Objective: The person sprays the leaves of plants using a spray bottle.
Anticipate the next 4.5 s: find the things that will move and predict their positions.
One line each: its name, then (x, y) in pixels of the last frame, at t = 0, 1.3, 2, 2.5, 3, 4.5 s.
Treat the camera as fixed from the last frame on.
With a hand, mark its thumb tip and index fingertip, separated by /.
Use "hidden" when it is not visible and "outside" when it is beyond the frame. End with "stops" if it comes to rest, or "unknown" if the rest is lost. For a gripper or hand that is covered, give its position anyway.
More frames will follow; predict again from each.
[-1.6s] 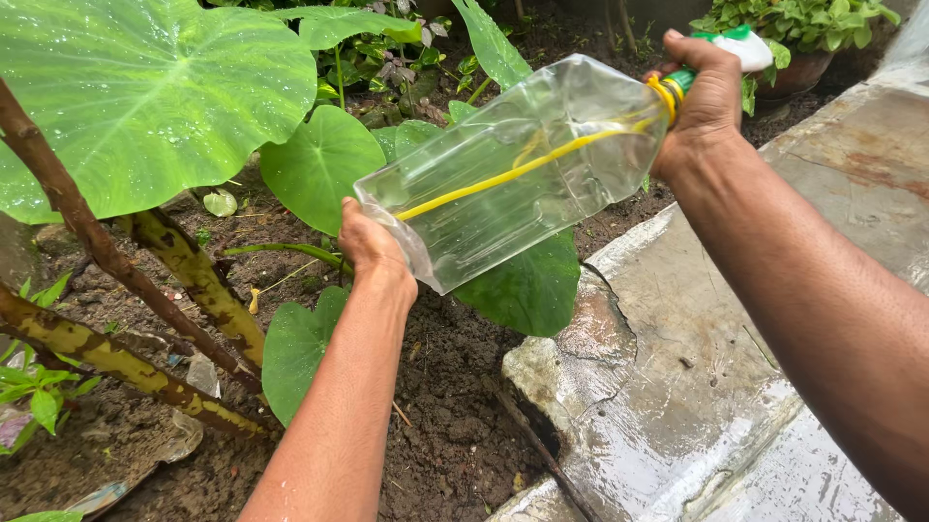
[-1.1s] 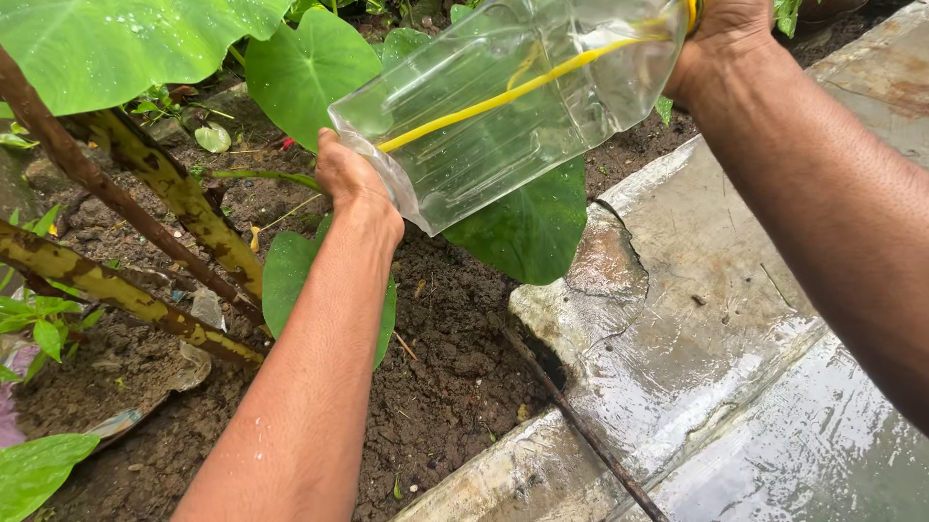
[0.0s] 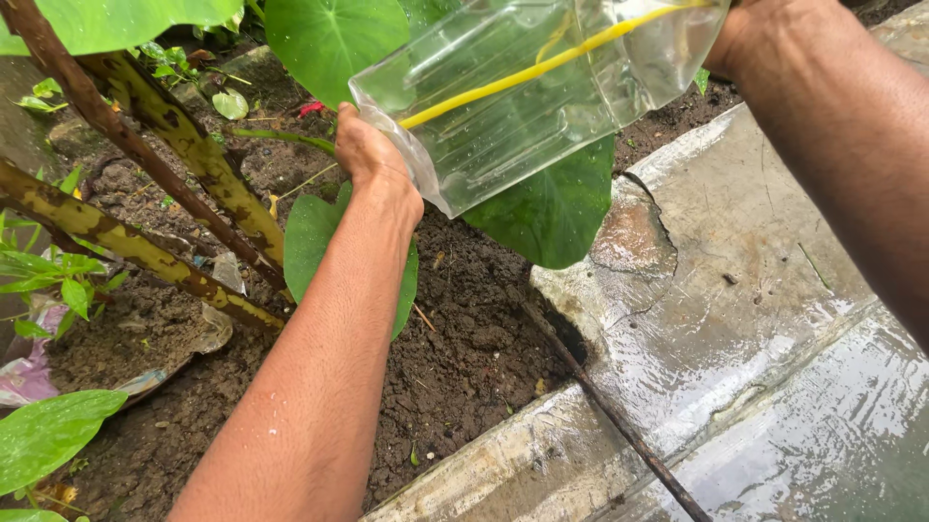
clear plastic spray bottle with green and white trigger: (559, 65) (567, 55) (565, 68) (582, 37) (584, 13) (581, 5)
left hand: (344, 108)/(378, 110) (349, 104)/(387, 103) (348, 108)/(389, 106) (342, 86)/(385, 75) (328, 76)/(377, 51) (321, 84)/(369, 67)

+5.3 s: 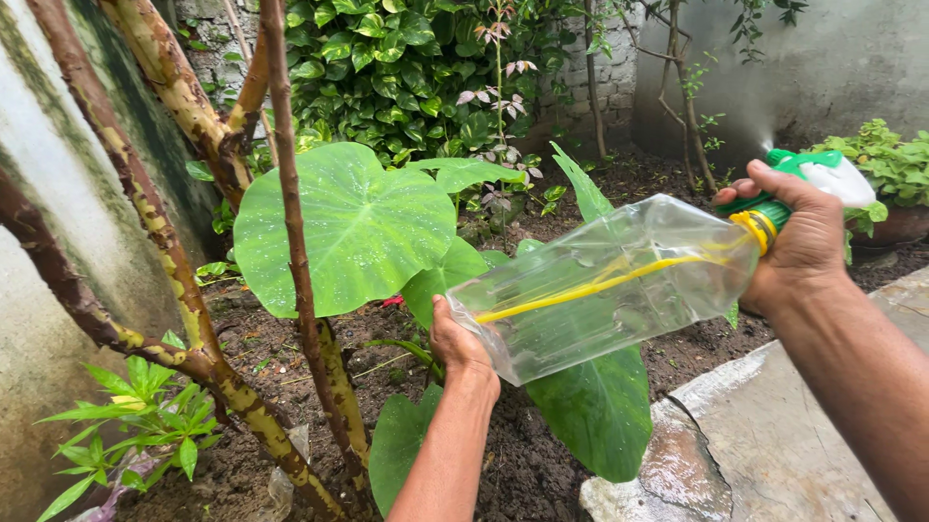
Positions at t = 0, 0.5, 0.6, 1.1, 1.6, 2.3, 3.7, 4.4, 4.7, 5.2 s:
clear plastic spray bottle with green and white trigger: (627, 278) (623, 279) (626, 272) (618, 241) (654, 192) (670, 214) (644, 297) (630, 311) (629, 313) (588, 320)
left hand: (433, 301)/(466, 291) (425, 293)/(465, 280) (423, 287)/(463, 277) (385, 250)/(423, 251) (433, 256)/(437, 244) (636, 230)/(627, 177) (623, 303)/(620, 263) (621, 318)/(611, 271) (620, 324)/(606, 277) (585, 322)/(573, 285)
right hand: (755, 163)/(764, 171) (753, 160)/(762, 167) (757, 156)/(762, 163) (769, 134)/(757, 133) (733, 7)/outside (701, 66)/(725, 41) (666, 179)/(682, 160) (647, 192)/(664, 165) (637, 203)/(655, 193) (585, 214)/(600, 188)

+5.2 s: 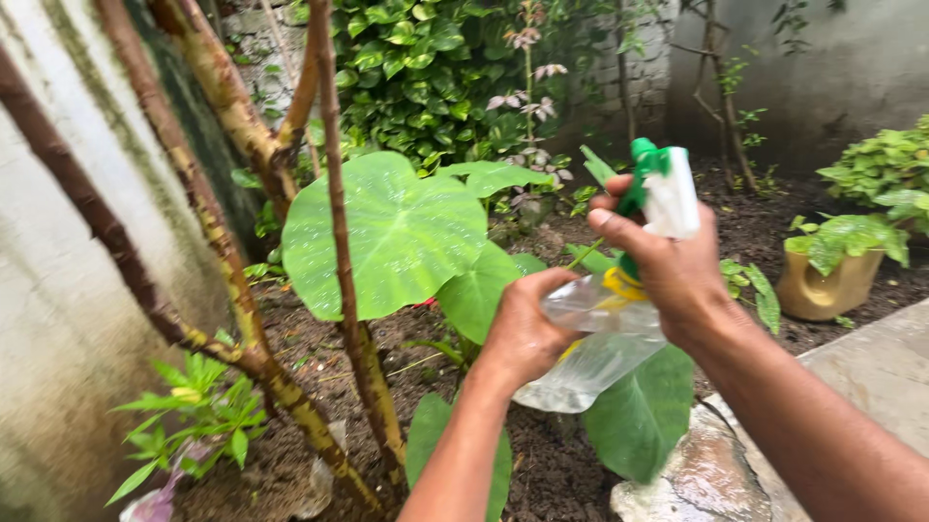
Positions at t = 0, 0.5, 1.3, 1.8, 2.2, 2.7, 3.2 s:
clear plastic spray bottle with green and white trigger: (602, 322) (607, 317) (610, 314) (617, 318) stops
right hand: (598, 220)/(613, 194) (603, 214)/(614, 186) (613, 206)/(627, 183) (627, 212)/(643, 190) stops

